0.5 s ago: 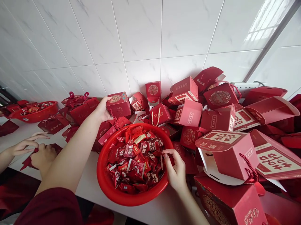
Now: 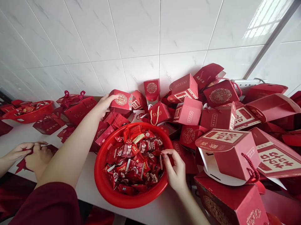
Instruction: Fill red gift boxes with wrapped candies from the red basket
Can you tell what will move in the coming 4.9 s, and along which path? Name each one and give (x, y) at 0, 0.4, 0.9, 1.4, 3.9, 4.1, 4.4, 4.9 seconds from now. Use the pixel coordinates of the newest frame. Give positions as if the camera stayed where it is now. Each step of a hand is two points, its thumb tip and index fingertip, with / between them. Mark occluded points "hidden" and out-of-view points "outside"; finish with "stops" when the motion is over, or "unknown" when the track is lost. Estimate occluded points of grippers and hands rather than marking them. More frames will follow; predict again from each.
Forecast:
small red gift box with round gold emblem: (121, 102) (123, 104) (124, 106) (127, 112) hidden hidden hidden hidden
left hand: (119, 97)/(118, 96) (127, 102)/(118, 97) (129, 104)/(119, 98) (132, 107)/(121, 103) (135, 111)/(133, 110) (132, 105)/(129, 104) (137, 103)/(135, 104) (135, 93)/(135, 95)

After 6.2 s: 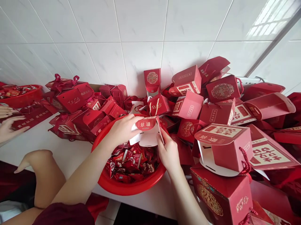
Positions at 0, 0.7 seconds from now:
left hand: (141, 128)/(145, 118) (140, 122)/(137, 123)
right hand: (158, 134)/(157, 127) (163, 138)/(160, 135)

